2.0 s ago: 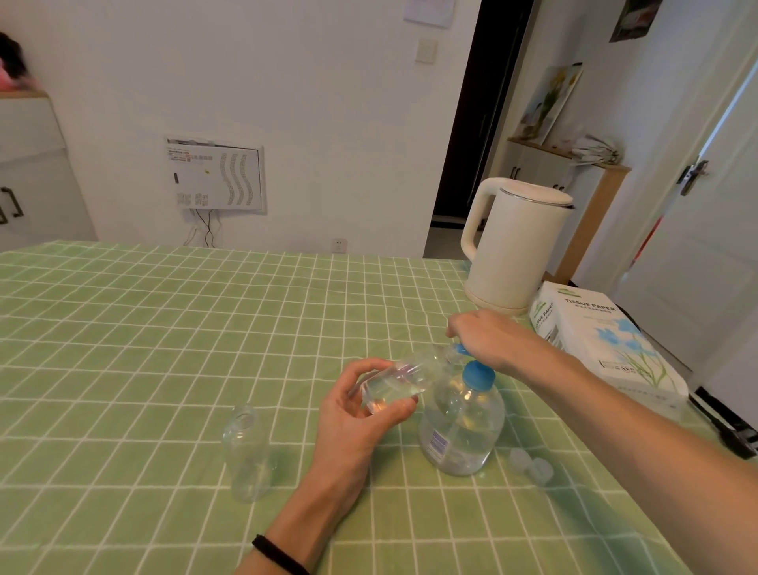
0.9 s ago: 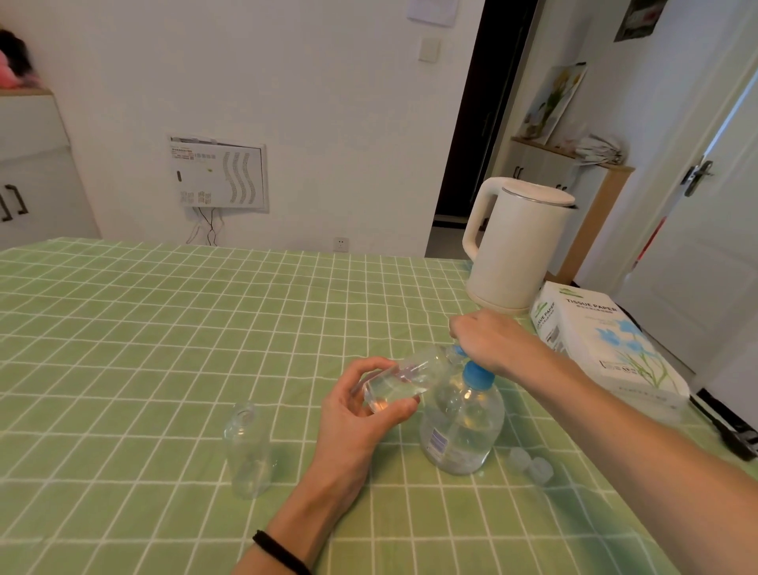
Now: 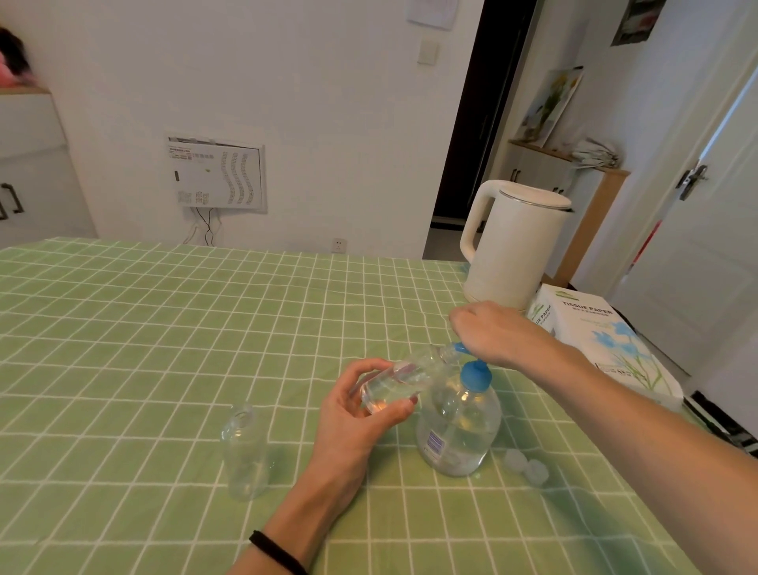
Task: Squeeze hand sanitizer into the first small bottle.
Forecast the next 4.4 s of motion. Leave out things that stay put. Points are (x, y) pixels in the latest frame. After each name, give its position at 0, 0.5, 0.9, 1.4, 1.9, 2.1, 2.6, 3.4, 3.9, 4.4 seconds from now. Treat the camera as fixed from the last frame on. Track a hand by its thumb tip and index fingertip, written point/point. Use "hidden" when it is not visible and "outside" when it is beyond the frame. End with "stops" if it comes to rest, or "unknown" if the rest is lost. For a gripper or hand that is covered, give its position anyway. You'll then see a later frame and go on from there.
right hand: (467, 323)/(473, 334) (460, 324)/(469, 338) (453, 329)/(465, 342) (465, 334)/(465, 345) (458, 337)/(468, 344) (460, 322)/(468, 336) (460, 322)/(468, 335) (464, 335)/(467, 343) (466, 332)/(465, 347) (464, 328)/(469, 335)

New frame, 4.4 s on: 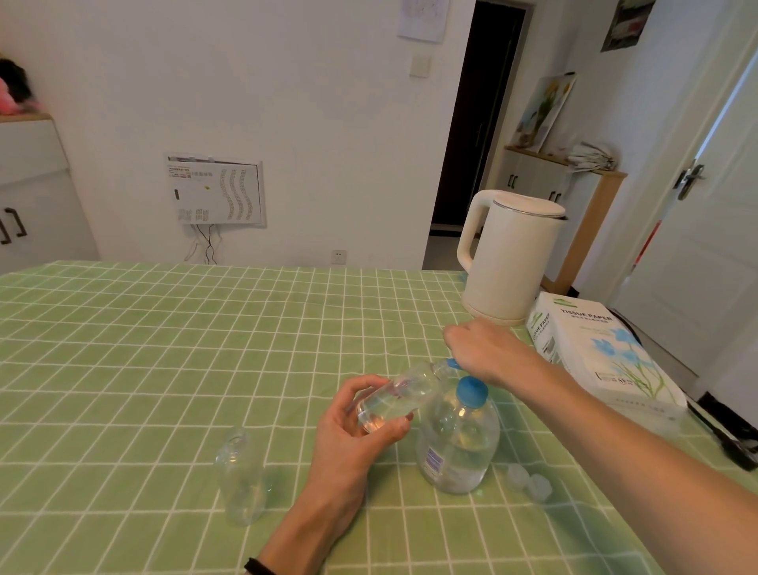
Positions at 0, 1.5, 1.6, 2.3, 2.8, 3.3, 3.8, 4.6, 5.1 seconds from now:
right hand: (460, 341)/(465, 349) (457, 333)/(465, 351) (459, 343)/(466, 355) (452, 334)/(456, 336) (451, 339)/(453, 351) (452, 336)/(453, 353) (451, 339)/(456, 357) (452, 326)/(460, 348) (453, 328)/(460, 350)

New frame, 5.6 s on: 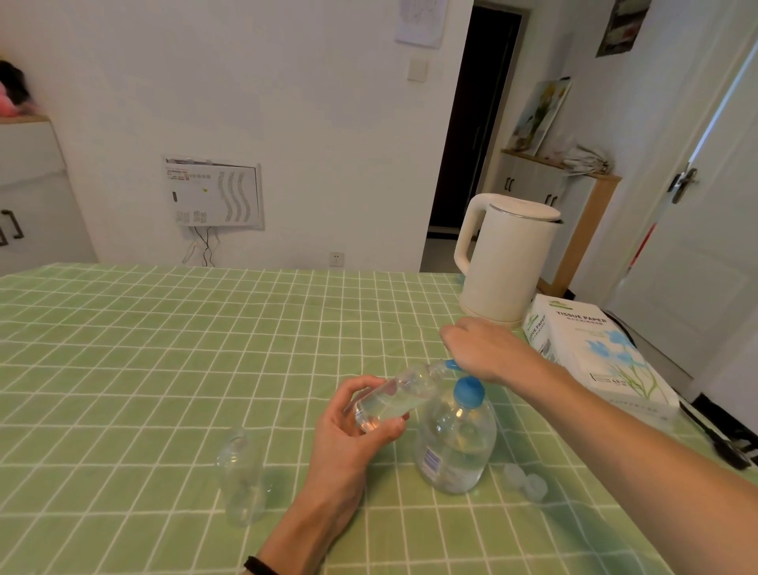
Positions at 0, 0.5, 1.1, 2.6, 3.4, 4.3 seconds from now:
right hand: (453, 333)/(460, 354) (455, 331)/(457, 354) (452, 330)/(460, 351) (450, 335)/(456, 351) (452, 343)/(452, 352) (453, 328)/(456, 331)

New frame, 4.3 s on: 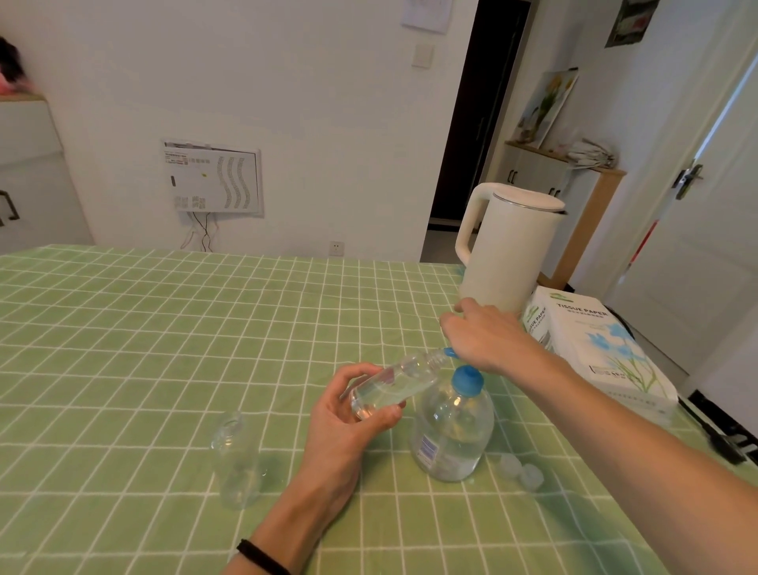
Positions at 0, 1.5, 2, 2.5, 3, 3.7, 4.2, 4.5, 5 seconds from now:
right hand: (453, 317)/(456, 320) (454, 315)/(465, 299) (456, 317)/(465, 309) (454, 320)/(461, 321) (454, 319)/(457, 332) (457, 320)/(459, 340) (455, 317)/(457, 340) (453, 323)/(457, 344) (450, 326)/(455, 348)

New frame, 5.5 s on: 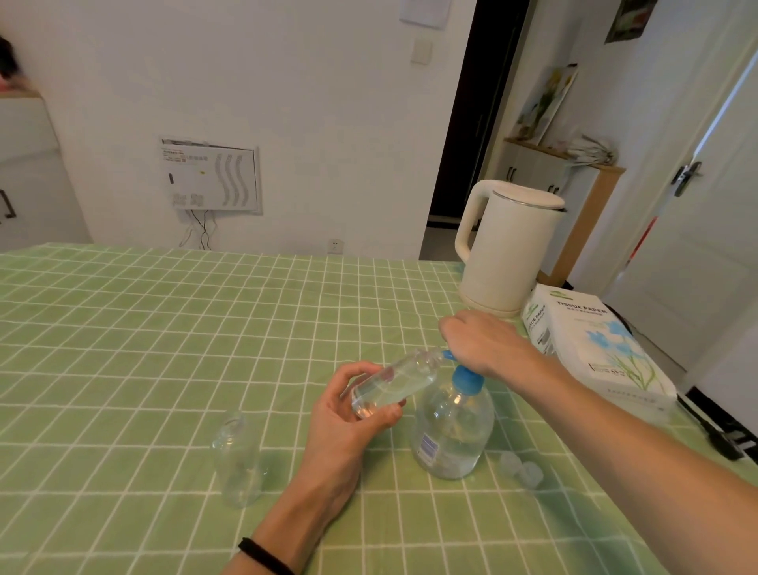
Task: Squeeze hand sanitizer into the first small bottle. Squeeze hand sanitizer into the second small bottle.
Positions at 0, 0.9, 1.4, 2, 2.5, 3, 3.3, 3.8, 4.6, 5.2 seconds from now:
small clear plastic bottle: (393, 383) (394, 381) (394, 383) (394, 384) (393, 384) (388, 376) (385, 374) (395, 393) (367, 400) (332, 387)
left hand: (408, 415)/(384, 369) (408, 414)/(385, 368) (408, 414)/(384, 369) (407, 417)/(385, 371) (405, 419)/(384, 372) (411, 416)/(384, 369) (403, 411)/(385, 366) (413, 426)/(389, 390) (376, 427)/(364, 384) (341, 400)/(338, 372)
right hand: (452, 323)/(455, 346) (450, 327)/(454, 348) (454, 323)/(456, 345) (454, 329)/(457, 346) (453, 332)/(460, 347) (456, 276)/(436, 292) (395, 359)/(396, 316) (385, 371)/(392, 319) (543, 411)/(527, 397) (525, 435)/(516, 416)

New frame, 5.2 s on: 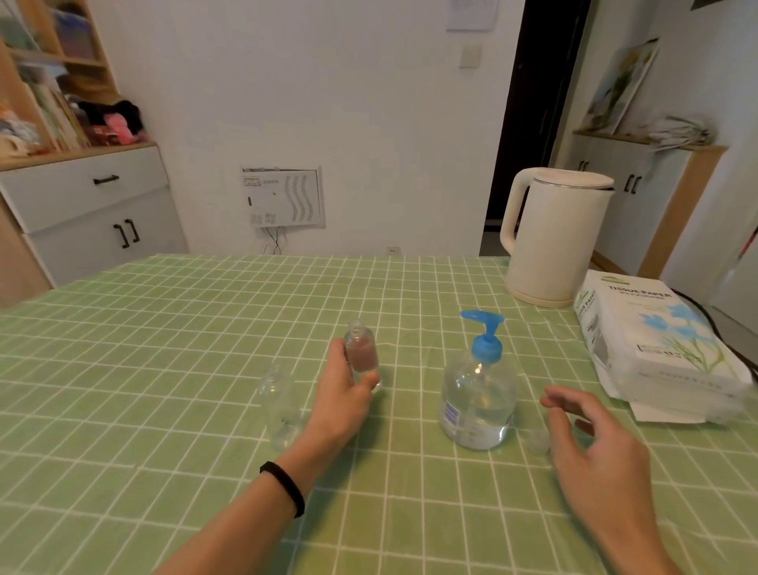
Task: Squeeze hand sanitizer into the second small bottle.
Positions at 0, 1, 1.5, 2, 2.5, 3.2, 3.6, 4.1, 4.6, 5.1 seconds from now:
small clear plastic bottle: (280, 405) (280, 405) (278, 404) (320, 410) (376, 440) (389, 415) (395, 420) (391, 422) stops
hand sanitizer bottle with blue pump: (478, 392) (478, 392) (478, 392) (473, 424) (482, 507) (478, 495) stops
left hand: (374, 373)/(370, 345) (346, 445)/(332, 405) (299, 419)/(270, 377) (353, 425)/(333, 370) (393, 464)/(386, 395) (407, 440)/(408, 371) (427, 448)/(417, 376) (402, 449)/(396, 395) (388, 436)/(374, 396) (391, 455)/(378, 402)
right hand: (554, 410)/(544, 391) (549, 412)/(545, 393) (524, 300)/(473, 313) (480, 319)/(442, 375) (506, 307)/(446, 361) (460, 348)/(433, 372) (472, 364)/(452, 374) (477, 377)/(451, 382) (472, 377)/(442, 370) (470, 381)/(435, 371)

